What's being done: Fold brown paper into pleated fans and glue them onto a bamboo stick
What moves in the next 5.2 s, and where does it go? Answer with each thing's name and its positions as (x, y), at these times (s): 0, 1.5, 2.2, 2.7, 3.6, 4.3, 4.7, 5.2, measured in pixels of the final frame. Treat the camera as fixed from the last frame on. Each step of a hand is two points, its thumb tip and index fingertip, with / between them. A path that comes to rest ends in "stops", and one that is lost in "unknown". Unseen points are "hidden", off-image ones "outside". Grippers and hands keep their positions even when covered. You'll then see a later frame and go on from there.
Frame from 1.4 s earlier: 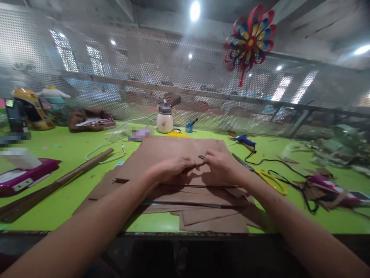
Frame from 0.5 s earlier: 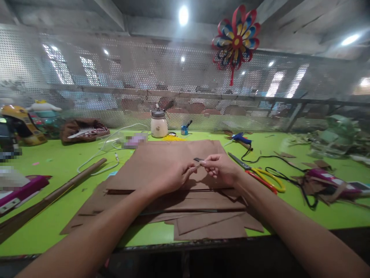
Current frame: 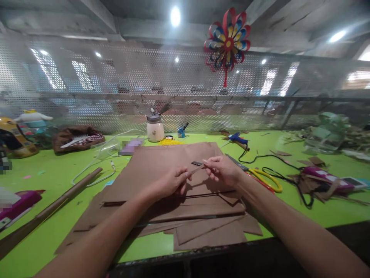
pleated brown paper strip: (195, 170) (195, 172) (194, 172) (195, 173) (182, 167) (177, 167) (176, 167) (181, 168)
small brown paper square: (231, 198) (231, 198) (231, 198) (231, 198) (233, 199) (229, 183) (194, 181) (200, 182)
left hand: (193, 173)/(191, 181) (196, 173)/(199, 179) (195, 172)/(197, 177) (197, 175)/(199, 181) (192, 176)/(192, 171) (190, 168)/(192, 169) (189, 167)/(190, 171) (194, 173)/(190, 175)
right hand: (204, 162)/(206, 169) (200, 167)/(198, 172) (199, 167)/(197, 173) (196, 171)/(198, 177) (241, 199)/(232, 200) (243, 183)/(243, 183) (201, 169)/(203, 170) (205, 172)/(205, 171)

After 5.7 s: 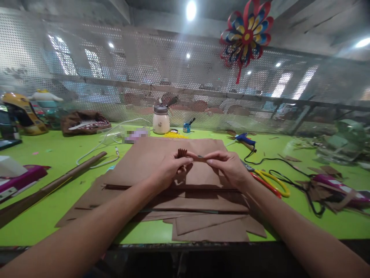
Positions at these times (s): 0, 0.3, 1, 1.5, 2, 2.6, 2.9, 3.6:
pleated brown paper strip: (182, 154) (184, 158) stops
small brown paper square: (199, 161) (200, 177) (201, 175) (203, 174) (199, 180) (200, 181) (202, 181) (203, 176)
left hand: (194, 159)/(196, 160) (198, 162)/(189, 172) (200, 163)/(197, 166) (198, 161)/(196, 165) (201, 168)/(192, 172) (202, 168)/(190, 172) (203, 168)/(194, 173) (200, 167)/(193, 169)
right hand: (208, 163)/(205, 159) (205, 167)/(202, 165) (203, 165)/(202, 163) (203, 163)/(204, 164) (200, 168)/(201, 168) (202, 166)/(203, 168) (201, 167)/(203, 168) (209, 157)/(211, 161)

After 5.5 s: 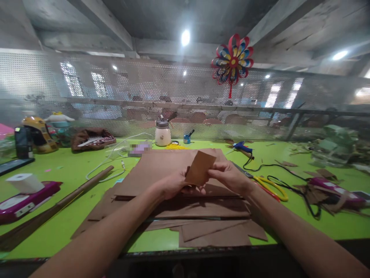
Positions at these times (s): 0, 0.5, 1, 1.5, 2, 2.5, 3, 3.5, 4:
pleated brown paper strip: (188, 171) (191, 176) (193, 179) (193, 181) (192, 183) (191, 179) stops
small brown paper square: (200, 168) (202, 194) (203, 195) (203, 196) (202, 196) (201, 196) (197, 196) (198, 196) (202, 196)
left hand: (201, 180)/(203, 184) (201, 182)/(191, 187) (199, 187)/(194, 192) (199, 187)/(194, 191) (195, 185)/(193, 191) (192, 191)/(193, 193) (202, 181)/(198, 184) (202, 186)/(193, 183) (203, 186)/(197, 189)
right hand: (209, 173)/(207, 178) (200, 183)/(202, 188) (203, 186)/(202, 191) (208, 186)/(206, 191) (212, 189)/(213, 192) (210, 194)/(211, 194) (210, 187)/(207, 188) (211, 183)/(208, 186) (205, 183)/(207, 188)

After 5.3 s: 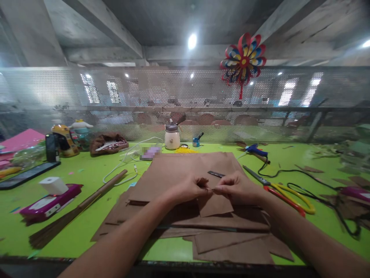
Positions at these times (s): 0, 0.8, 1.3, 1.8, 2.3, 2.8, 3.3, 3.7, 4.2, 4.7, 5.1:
left hand: (214, 194)/(208, 195) (212, 192)/(203, 195) (210, 192)/(205, 195) (207, 190)/(202, 192) (211, 192)/(207, 195) (216, 194)/(206, 198) (212, 193)/(206, 198) (212, 191)/(202, 196) (214, 192)/(206, 197) stops
right hand: (216, 190)/(221, 198) (217, 186)/(223, 194) (218, 187)/(222, 194) (219, 183)/(224, 188) (216, 190)/(222, 197) (217, 192)/(224, 199) (219, 189)/(224, 197) (219, 188)/(224, 196) (218, 189)/(223, 196) (216, 189)/(218, 196) (216, 189)/(219, 195)

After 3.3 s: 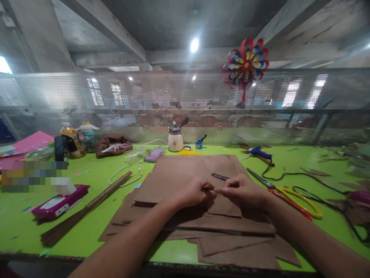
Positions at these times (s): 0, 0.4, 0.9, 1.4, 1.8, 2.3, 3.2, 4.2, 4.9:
pleated brown paper strip: (208, 187) (208, 186) (208, 186) (207, 184) (207, 183) (203, 180) hidden (206, 188) (207, 190)
small brown paper square: (223, 204) (223, 202) (222, 204) (221, 203) (221, 203) (218, 197) (218, 176) (219, 202) (216, 202)
left hand: (216, 195)/(210, 200) (216, 193)/(206, 198) (219, 194)/(210, 199) (220, 192)/(213, 198) (221, 193)/(213, 195) (216, 188)/(208, 189) unknown
right hand: (223, 191)/(229, 199) (223, 191)/(228, 198) (222, 191)/(227, 199) (221, 191)/(222, 198) (221, 191)/(223, 198) (226, 183)/(231, 190) (229, 181)/(226, 181) (218, 193)/(219, 197) (216, 193)/(216, 198)

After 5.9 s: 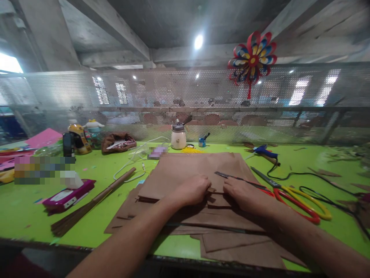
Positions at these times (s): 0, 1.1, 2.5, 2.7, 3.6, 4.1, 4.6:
pleated brown paper strip: hidden (203, 175) (210, 186) (210, 185) (204, 177) (201, 174) (201, 171)
small brown paper square: (219, 200) (215, 194) (221, 207) (220, 206) (218, 187) (225, 172) (211, 180)
left hand: (210, 191)/(207, 193) (217, 182)/(209, 186) (218, 197)/(212, 201) (221, 195)/(213, 200) (218, 188)/(213, 193) (213, 179)/(214, 187) (207, 171)/(210, 174)
right hand: (230, 195)/(229, 199) (228, 186)/(228, 192) (222, 196)/(231, 206) (225, 196)/(233, 204) (224, 189)/(218, 188) (232, 170)/(226, 169) (218, 184)/(220, 189)

